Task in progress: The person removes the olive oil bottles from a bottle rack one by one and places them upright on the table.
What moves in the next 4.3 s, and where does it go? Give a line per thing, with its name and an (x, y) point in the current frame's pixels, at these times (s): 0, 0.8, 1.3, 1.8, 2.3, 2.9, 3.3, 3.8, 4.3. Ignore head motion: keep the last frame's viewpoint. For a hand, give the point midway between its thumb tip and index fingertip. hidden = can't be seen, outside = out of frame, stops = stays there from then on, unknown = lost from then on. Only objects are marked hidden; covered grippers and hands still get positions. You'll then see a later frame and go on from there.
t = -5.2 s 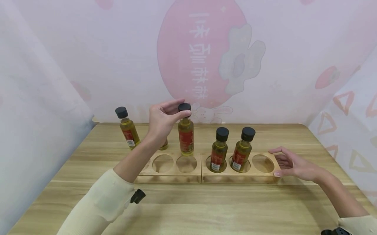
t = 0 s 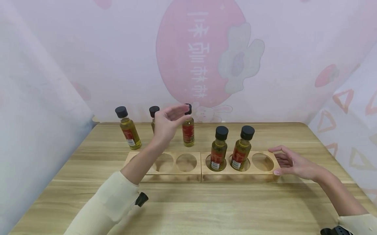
left hand: (183, 111) (207, 128) (213, 132) (215, 131) (217, 132) (217, 131) (218, 131) (217, 130) (216, 127)

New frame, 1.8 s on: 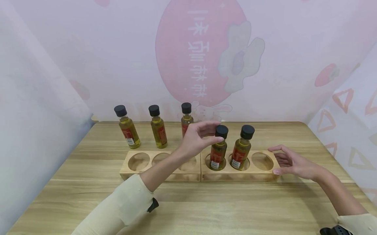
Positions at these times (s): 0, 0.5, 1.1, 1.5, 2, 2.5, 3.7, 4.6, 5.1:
olive oil bottle with red label and black cap: (219, 149) (218, 150) (218, 149) (218, 149) (218, 148) (218, 146) (217, 139) (217, 133) (215, 130)
left hand: (214, 131) (217, 131) (217, 131) (218, 130) (217, 129) (216, 127) (214, 116) (213, 110) (211, 108)

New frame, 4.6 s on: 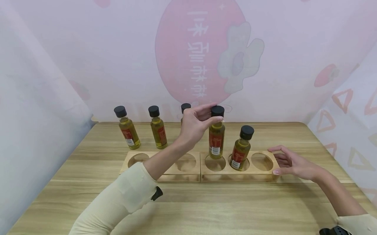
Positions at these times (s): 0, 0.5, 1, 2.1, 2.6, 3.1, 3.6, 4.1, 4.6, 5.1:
olive oil bottle with red label and black cap: (216, 134) (215, 130) (213, 128) (214, 127) stops

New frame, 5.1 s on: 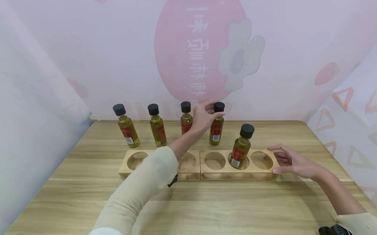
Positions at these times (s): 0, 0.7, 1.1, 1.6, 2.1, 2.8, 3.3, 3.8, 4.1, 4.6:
left hand: (214, 106) (210, 106) (208, 107) (207, 110) (208, 112) (224, 122) (237, 131) (241, 130) stops

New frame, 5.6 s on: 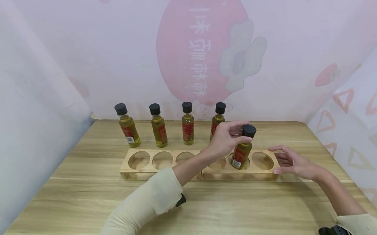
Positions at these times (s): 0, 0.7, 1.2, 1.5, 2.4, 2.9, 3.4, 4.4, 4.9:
olive oil bottle with red label and black cap: (243, 148) (243, 149) (243, 148) (243, 147) (246, 142) (246, 137) (247, 132) (244, 125) (242, 124)
left hand: (244, 131) (244, 132) (243, 129) (243, 127) (245, 119) (245, 114) (244, 109) (240, 103) (239, 102)

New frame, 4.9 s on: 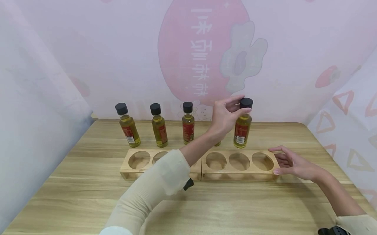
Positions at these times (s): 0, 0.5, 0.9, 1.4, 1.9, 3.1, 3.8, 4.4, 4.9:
left hand: (240, 103) (241, 103) (241, 104) (241, 106) (241, 106) (242, 108) (243, 107) (245, 107) (247, 107)

